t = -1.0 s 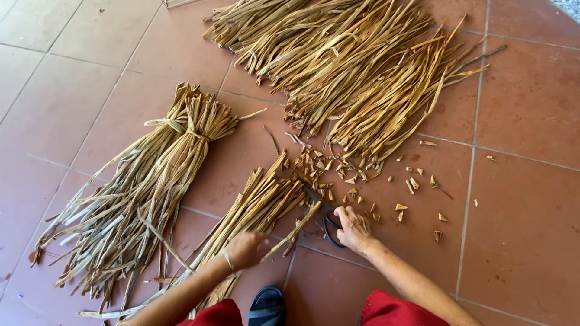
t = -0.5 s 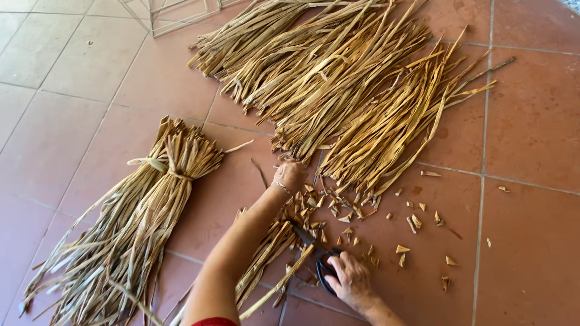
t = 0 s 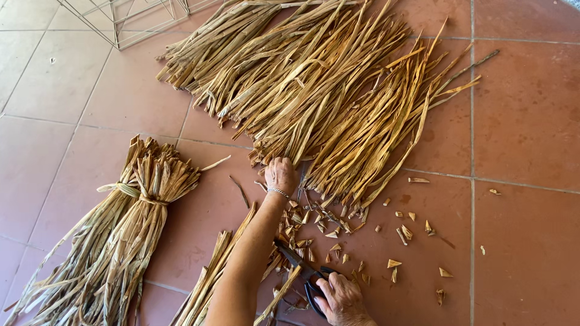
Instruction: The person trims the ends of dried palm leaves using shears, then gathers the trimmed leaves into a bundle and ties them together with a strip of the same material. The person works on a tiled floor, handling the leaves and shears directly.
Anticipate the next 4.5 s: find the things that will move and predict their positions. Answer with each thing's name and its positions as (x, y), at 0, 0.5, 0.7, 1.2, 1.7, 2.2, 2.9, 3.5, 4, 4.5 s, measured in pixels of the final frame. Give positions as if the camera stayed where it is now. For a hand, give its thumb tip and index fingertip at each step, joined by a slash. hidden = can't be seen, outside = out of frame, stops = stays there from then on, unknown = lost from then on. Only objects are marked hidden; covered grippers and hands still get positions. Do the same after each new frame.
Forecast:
black metal shears: (305, 270) (307, 267) (307, 268) (306, 270) (351, 291) outside (213, 302) outside outside (250, 325)
single dried palm leaf strip: hidden (291, 126) (278, 122) (123, 228) outside outside outside (212, 311) (212, 314) (221, 312)
left hand: (290, 169)/(287, 165) (263, 147)/(259, 144) (226, 150)/(224, 146) outside outside (160, 316)/(161, 271) outside/(193, 325) (197, 295)/(207, 290) (195, 297)/(206, 293) (222, 302)/(223, 291)
right hand: (317, 301)/(320, 281) (317, 297)/(319, 278) (318, 298)/(320, 280) (321, 291)/(322, 280) (359, 308)/(359, 270) outside/(276, 316) outside/(210, 289) outside/(265, 310) outside/(268, 311) outside/(242, 317)

